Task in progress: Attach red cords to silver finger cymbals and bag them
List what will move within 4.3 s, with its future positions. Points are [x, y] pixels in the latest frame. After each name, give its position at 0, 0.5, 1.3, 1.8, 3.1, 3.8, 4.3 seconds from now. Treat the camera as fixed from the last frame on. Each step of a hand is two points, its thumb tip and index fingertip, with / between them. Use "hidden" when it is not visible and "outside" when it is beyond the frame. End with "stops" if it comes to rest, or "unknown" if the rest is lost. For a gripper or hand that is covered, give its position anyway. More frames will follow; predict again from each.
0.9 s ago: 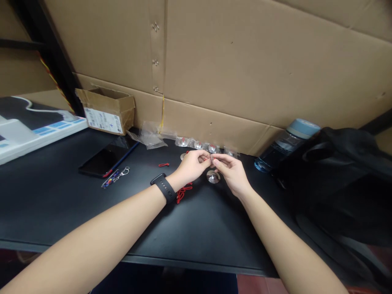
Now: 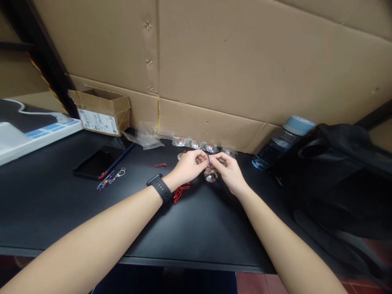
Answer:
left hand: [210, 161]/[209, 163] [210, 163]/[208, 166] [212, 162]/[212, 161] [211, 161]/[211, 163] [214, 170]/[215, 155] [215, 173]/[215, 159] [213, 171]/[214, 156]

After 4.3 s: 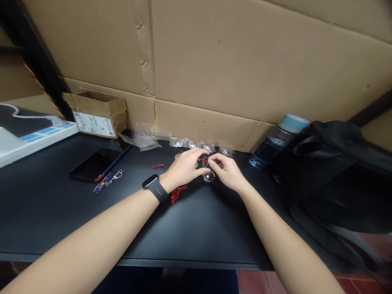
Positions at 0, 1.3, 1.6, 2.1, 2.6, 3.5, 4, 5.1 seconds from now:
silver finger cymbal with red cord: [206, 162] [206, 198] stops
silver finger cymbal: hidden hidden [194, 166] [193, 166] [193, 172] [191, 176] [191, 177] [189, 182]
left hand: [210, 170]/[211, 155] [196, 168]/[203, 169] [193, 165]/[198, 169] [195, 167]/[196, 166] [195, 175]/[197, 165] [200, 169]/[193, 169] [200, 163]/[194, 166] [202, 165]/[195, 170]
right hand: [208, 162]/[207, 163] [209, 193]/[208, 195] [211, 174]/[209, 168] [209, 183]/[203, 169] [209, 181]/[203, 175] stops

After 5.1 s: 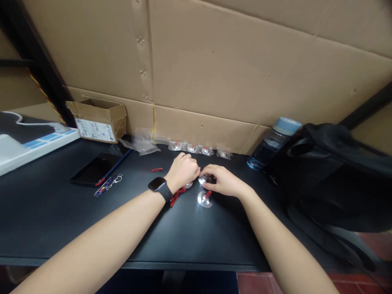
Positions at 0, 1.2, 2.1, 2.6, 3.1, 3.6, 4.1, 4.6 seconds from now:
silver finger cymbal: [188, 185] [188, 178] [187, 180] [191, 173] [188, 169] [188, 171] [190, 167] [190, 166]
left hand: [200, 168]/[194, 173] [187, 184]/[193, 180] [184, 186]/[187, 176] [191, 180]/[194, 172] [189, 172]/[194, 172] [187, 174]/[192, 174] [192, 169]/[192, 170] [193, 169]/[191, 169]

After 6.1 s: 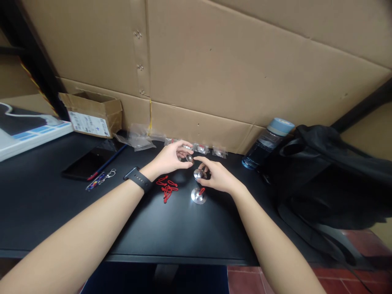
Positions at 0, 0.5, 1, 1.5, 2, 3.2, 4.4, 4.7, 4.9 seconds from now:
silver finger cymbal: [189, 158] [192, 155] [195, 156] [192, 154] [191, 156] [181, 165] [189, 175] stops
left hand: [192, 166]/[193, 149] [196, 162]/[192, 141] [199, 154]/[201, 144] [199, 156]/[197, 147] [200, 159]/[198, 152] [183, 169]/[185, 164] [192, 178]/[195, 179] [189, 175]/[193, 177] [188, 174]/[193, 177]
right hand: [200, 181]/[193, 160] [197, 174]/[192, 158] [198, 170]/[193, 155] [199, 174]/[195, 158] [204, 179]/[201, 171] [203, 176]/[203, 174] [201, 177]/[201, 174] stops

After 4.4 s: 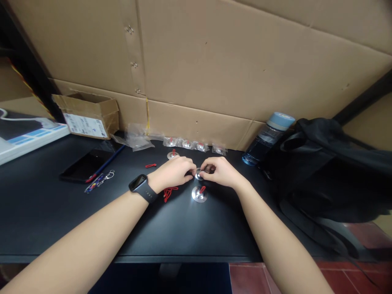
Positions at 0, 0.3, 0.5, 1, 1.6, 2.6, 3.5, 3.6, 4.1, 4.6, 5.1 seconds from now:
silver finger cymbal: [189, 173] [190, 174] [190, 174] [191, 175] [183, 170] [181, 165] [190, 167] [191, 167] [190, 160] [193, 161] [192, 165]
left hand: [192, 176]/[195, 177] [189, 174]/[194, 176] [188, 173]/[193, 175] [191, 175]/[194, 179] [186, 172]/[189, 169] [181, 171]/[184, 162] [188, 169]/[197, 166] [189, 170]/[198, 168] [190, 163]/[194, 162] [191, 163]/[196, 163] [192, 167]/[196, 168]
right hand: [201, 175]/[201, 172] [201, 175]/[200, 172] [201, 175]/[200, 173] [202, 180]/[197, 175] [200, 179]/[195, 172] [200, 178]/[196, 173] [196, 182]/[192, 177] stops

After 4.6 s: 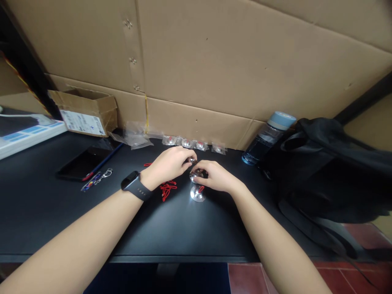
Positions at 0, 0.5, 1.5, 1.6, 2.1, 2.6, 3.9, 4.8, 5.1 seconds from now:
silver finger cymbal: [192, 160] [191, 164] [197, 157] [197, 157] [198, 159] [199, 159] [197, 155] [204, 164] [205, 162]
left hand: [190, 162]/[196, 162] [191, 166]/[195, 167] [194, 160]/[194, 162] [194, 160]/[194, 162] [194, 161]/[194, 165] [194, 162]/[197, 167] [196, 154]/[193, 155] [191, 174]/[195, 163] [192, 183]/[195, 179]
right hand: [195, 179]/[192, 175] [196, 181]/[192, 176] [197, 161]/[196, 161] [198, 160]/[196, 162] [199, 156]/[197, 164] [199, 155]/[199, 164] [206, 155]/[199, 161] [204, 171]/[214, 169] [204, 167]/[213, 167]

